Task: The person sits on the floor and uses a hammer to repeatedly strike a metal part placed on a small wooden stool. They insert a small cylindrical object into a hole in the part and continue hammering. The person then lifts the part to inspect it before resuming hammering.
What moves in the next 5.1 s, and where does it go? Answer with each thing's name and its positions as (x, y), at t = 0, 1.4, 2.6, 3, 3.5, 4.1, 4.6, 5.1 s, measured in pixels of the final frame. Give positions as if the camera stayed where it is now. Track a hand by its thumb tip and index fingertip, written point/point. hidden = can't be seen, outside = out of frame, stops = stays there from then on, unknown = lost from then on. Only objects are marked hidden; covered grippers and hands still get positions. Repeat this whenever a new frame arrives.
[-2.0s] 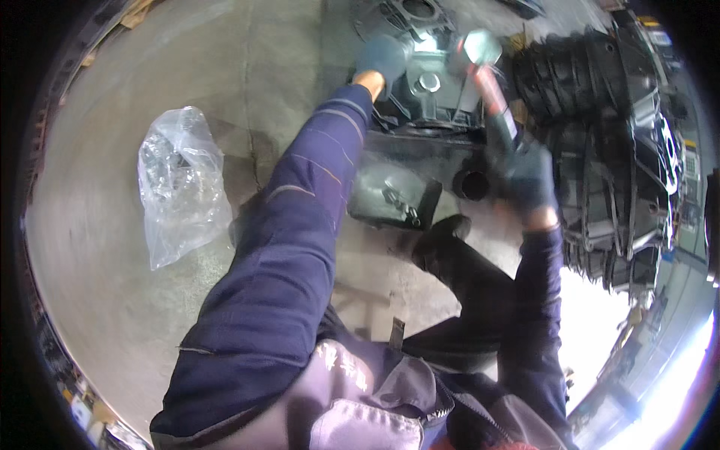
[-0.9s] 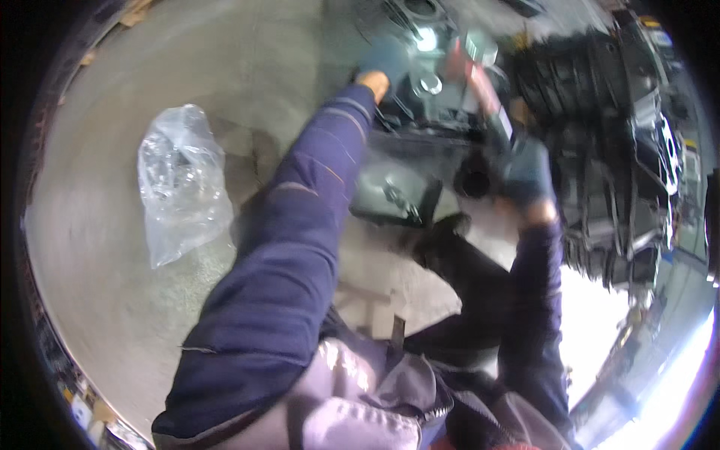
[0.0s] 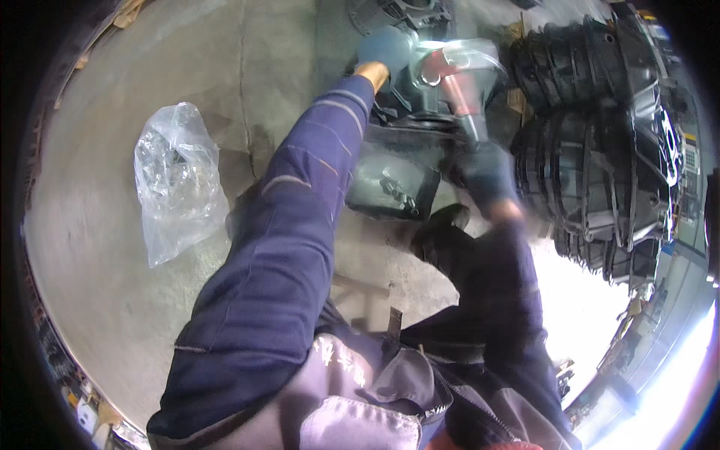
red-handled hammer: (460, 92) (583, 53) (402, 190) (386, 186) (365, 218) stops
grey cast metal bell housing: (428, 88) (435, 87) (435, 93) (434, 93) (425, 92) (424, 92) (453, 83) (447, 87)
steel cylindrical driver punch: (430, 74) (430, 74) (430, 74) (430, 74) (424, 78) (421, 158) hidden hidden
left hand: (411, 36)/(401, 45) (405, 33)/(396, 44) (409, 15)/(388, 24) (383, 39)/(377, 39) (382, 48)/(375, 47) (367, 46)/(357, 55) (471, 27)/(446, 20) (432, 34)/(398, 40)
right hand: (565, 97)/(559, 93) (553, 105)/(561, 109) (389, 221)/(390, 232) (379, 203)/(393, 196) (414, 88)/(426, 74) (404, 159)/(412, 154) (454, 116)/(435, 112) (453, 118)/(441, 105)

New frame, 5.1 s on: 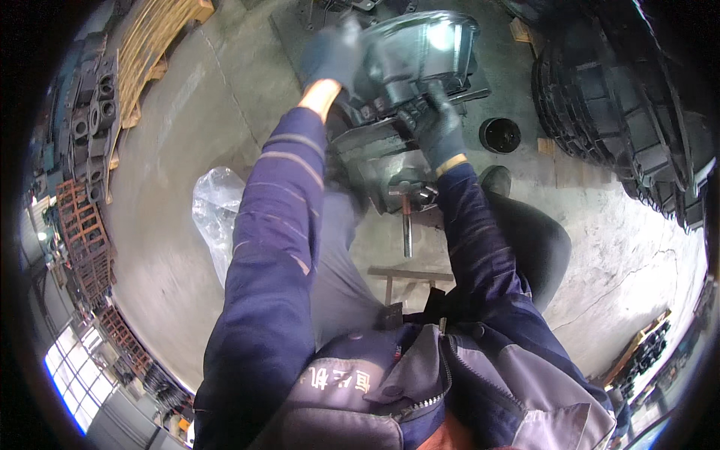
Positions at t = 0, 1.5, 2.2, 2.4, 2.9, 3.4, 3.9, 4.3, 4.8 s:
grey cast metal bell housing: (407, 65) (370, 105) (388, 94) (355, 103) stops
small brass-lined bushing: hidden (451, 188) (468, 107) stops
left hand: (359, 21)/(341, 41) (311, 27)/(300, 37) (390, 49)/(386, 47) (449, 115)/(464, 95) (456, 104)/(473, 95) (466, 105)/(458, 69) (466, 105)/(467, 71) (455, 103)/(464, 81) (451, 100)/(459, 71)
right hand: (435, 91)/(420, 82) (452, 185)/(455, 181) (462, 119)/(470, 106) (466, 134)/(479, 108) (475, 125)/(488, 89) (472, 125)/(483, 92) (470, 125)/(481, 95) (472, 132)/(477, 98) (478, 125)/(477, 93)

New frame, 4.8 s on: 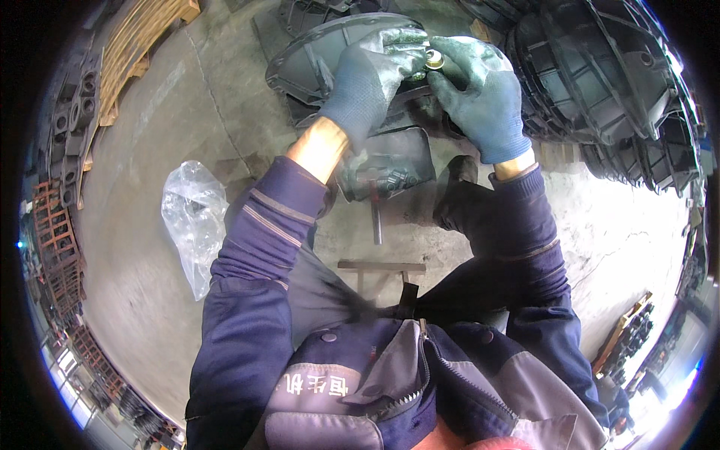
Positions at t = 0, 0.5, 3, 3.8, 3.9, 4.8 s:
grey cast metal bell housing: (332, 61) (332, 61) (333, 80) (359, 58) stops
small brass-lined bushing: (433, 58) (437, 65) (462, 120) (411, 34) (407, 35) (399, 45)
left hand: (415, 57)/(421, 36) (424, 60)/(425, 40) (350, 7)/(326, 28) (361, 2)/(345, 16) (360, 6)/(342, 21) (360, 5)/(335, 24)
right hand: (438, 70)/(435, 42) (439, 71)/(434, 46) (462, 120)/(469, 116) (412, 40)/(415, 30) (407, 38)/(408, 30) (403, 40)/(411, 33)

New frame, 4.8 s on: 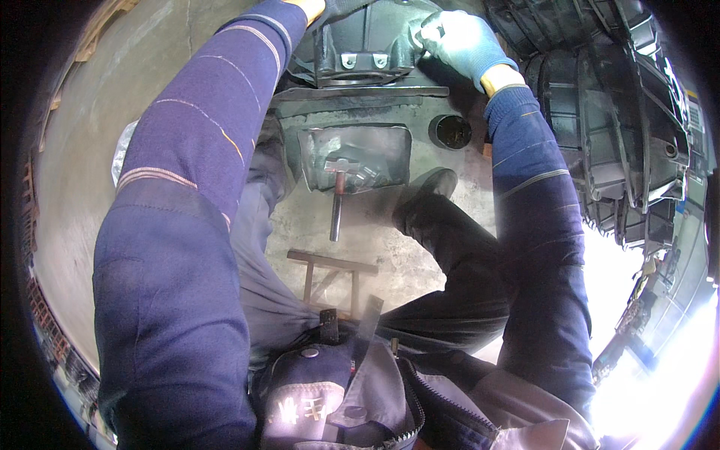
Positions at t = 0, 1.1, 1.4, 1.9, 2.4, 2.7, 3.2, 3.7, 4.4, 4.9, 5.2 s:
red-handled hammer: (339, 191) (336, 191) (334, 189) (340, 182) (482, 89) (459, 53) (454, 52) (461, 61) (341, 183) stops
grey cast metal bell housing: (366, 40) (369, 37) (368, 36) (369, 36) (372, 38) (370, 37) (369, 36) (366, 36) (343, 60) (372, 38) (369, 37)
right hand: (425, 33)/(435, 28) (329, 214)/(343, 213) (323, 213)/(336, 211) (335, 192)/(326, 200) (457, 138)/(458, 143) (457, 98)/(473, 101) (455, 100)/(471, 98) (453, 104)/(469, 110) (367, 167)/(372, 175) (373, 158)/(375, 159) (445, 85)/(451, 80)

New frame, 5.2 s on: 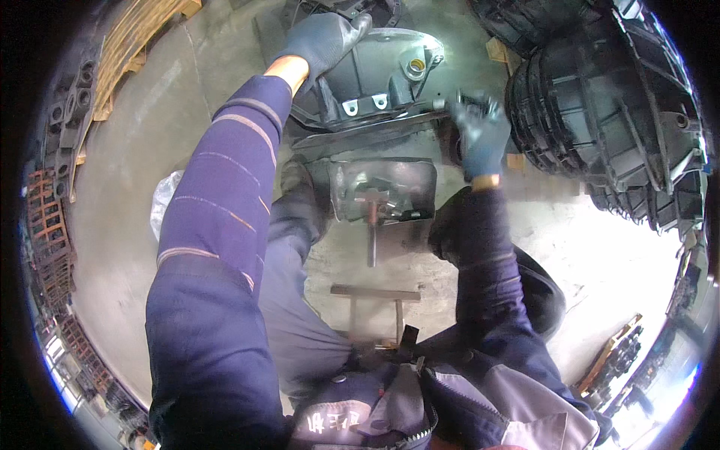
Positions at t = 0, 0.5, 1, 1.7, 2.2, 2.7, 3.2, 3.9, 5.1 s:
red-handled hammer: (372, 219) (372, 219) (372, 219) (381, 213) hidden hidden hidden (465, 76) (483, 66)
grey cast metal bell housing: (367, 77) (364, 77) (358, 103) (367, 77) (368, 76) (369, 76) (370, 77) stops
steel cylindrical driver punch: (441, 105) (423, 54) (423, 61) (423, 71) stops
left hand: (370, 20)/(343, 37) (373, 17)/(343, 34) (368, 13)/(343, 27) (368, 21)/(343, 38) (369, 20)/(345, 35) (369, 20)/(346, 34) (368, 18)/(347, 30) (368, 16)/(345, 31) (371, 17)/(352, 25)
right hand: (450, 109)/(455, 102) (418, 61)/(424, 45) (423, 114)/(438, 105) (375, 219)/(375, 229) (606, 68)/(596, 53) (581, 53)/(580, 48) (564, 34)/(577, 39) (501, 102)/(510, 91) (510, 118)/(516, 113)

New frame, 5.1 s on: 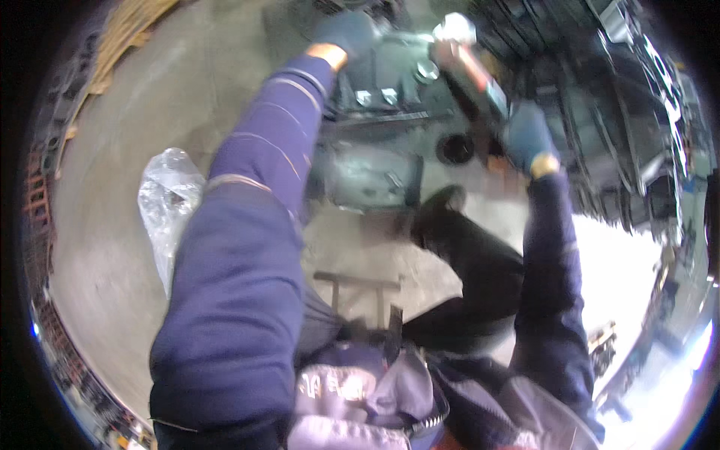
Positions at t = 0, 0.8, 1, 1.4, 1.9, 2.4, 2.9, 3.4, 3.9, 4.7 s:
red-handled hammer: (476, 72) (460, 88) (456, 92) (641, 53) (632, 31) (436, 154) (387, 191) (397, 187) (397, 187) hidden
grey cast metal bell housing: (378, 74) (380, 73) (383, 75) (382, 76) (384, 75) (387, 75) (386, 76) (385, 75) (388, 79) (395, 97)
steel cylindrical driver punch: (426, 71) (426, 71) (426, 71) (426, 71) (426, 71) (426, 71) (426, 71) (450, 64) hidden hidden
left hand: (383, 19)/(363, 24) (386, 25)/(366, 26) (393, 27)/(375, 26) (388, 27)/(370, 27) (390, 24)/(368, 28) (391, 23)/(368, 28) (388, 23)/(366, 32) (390, 26)/(368, 30) (395, 29)/(368, 41) (400, 104)/(378, 95)
right hand: (496, 117)/(501, 114) (567, 44)/(568, 49) (475, 134)/(483, 132) (548, 68)/(546, 66) (551, 49)/(553, 58) (416, 195)/(419, 192) (386, 184)/(401, 176) (438, 70)/(457, 69) (409, 169)/(413, 171) (426, 143)/(411, 136)

